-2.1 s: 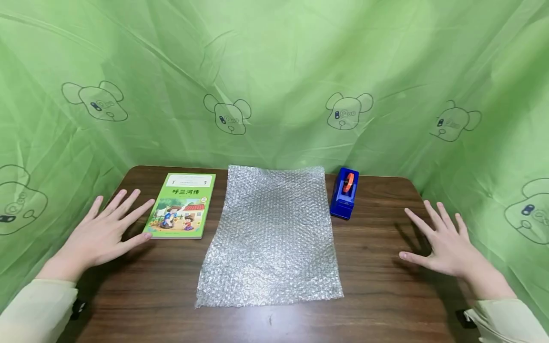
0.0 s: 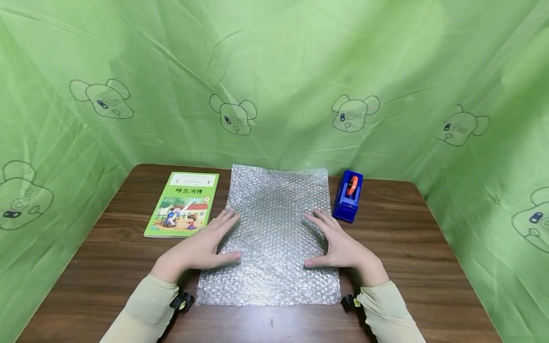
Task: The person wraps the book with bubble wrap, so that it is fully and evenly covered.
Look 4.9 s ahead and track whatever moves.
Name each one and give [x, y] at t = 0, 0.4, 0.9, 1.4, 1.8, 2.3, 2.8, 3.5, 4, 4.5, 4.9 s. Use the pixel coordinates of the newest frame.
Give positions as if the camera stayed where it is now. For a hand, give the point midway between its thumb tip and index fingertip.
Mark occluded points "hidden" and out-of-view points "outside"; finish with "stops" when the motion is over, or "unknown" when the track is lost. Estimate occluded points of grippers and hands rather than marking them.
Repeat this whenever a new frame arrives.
left hand: [238, 235] [236, 242] [236, 241] [232, 233] [227, 231] [215, 226] [230, 231] [246, 243] stops

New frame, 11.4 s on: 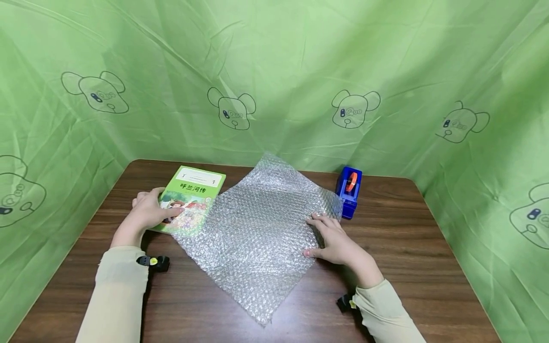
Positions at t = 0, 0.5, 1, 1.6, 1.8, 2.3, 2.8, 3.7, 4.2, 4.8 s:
green illustrated book: [188, 199] [184, 200] [180, 197] [174, 191] [165, 187] [148, 181] [134, 178] [213, 194] [243, 195] [269, 208]
left hand: [167, 199] [164, 197] [159, 191] [151, 183] [139, 181] [119, 175] [105, 175] [188, 179] [217, 183] [245, 198]

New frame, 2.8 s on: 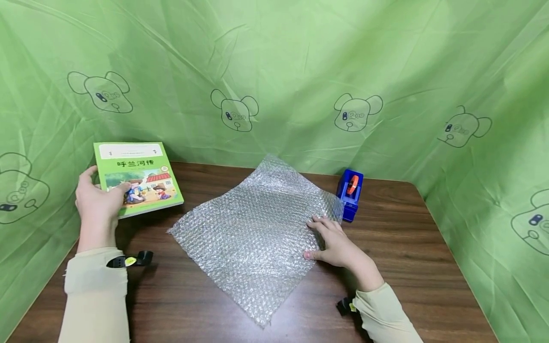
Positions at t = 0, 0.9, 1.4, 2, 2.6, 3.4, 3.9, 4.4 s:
green illustrated book: [137, 177] [214, 194] [243, 195] [269, 209] [269, 220] stops
left hand: [108, 174] [190, 179] [218, 183] [246, 198] [250, 211] [245, 214] stops

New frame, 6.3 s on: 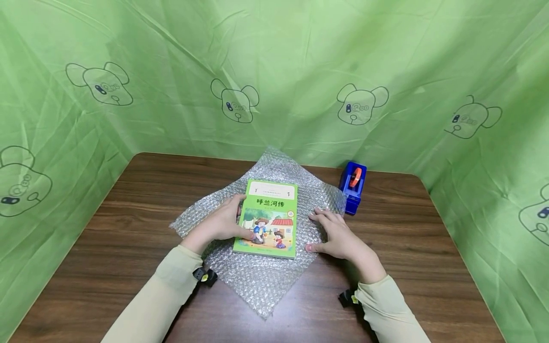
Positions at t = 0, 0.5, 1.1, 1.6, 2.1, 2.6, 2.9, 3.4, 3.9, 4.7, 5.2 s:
left hand: [248, 216] [249, 216] [248, 217] [248, 232] [248, 260] [252, 272] [263, 268] [266, 263] [257, 230] [262, 225] [267, 225]
right hand: [307, 232] [307, 232] [307, 231] [297, 237] stops

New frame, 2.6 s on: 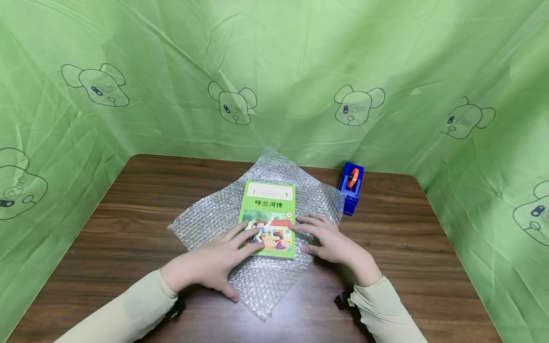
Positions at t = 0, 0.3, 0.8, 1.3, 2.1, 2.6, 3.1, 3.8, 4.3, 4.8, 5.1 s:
left hand: [251, 273] [261, 269] [265, 264] [255, 231] [261, 226] [266, 226] [265, 234] stops
right hand: [296, 239] [296, 240] [296, 240] [296, 240] [296, 240] [296, 240] [296, 240] [289, 237] stops

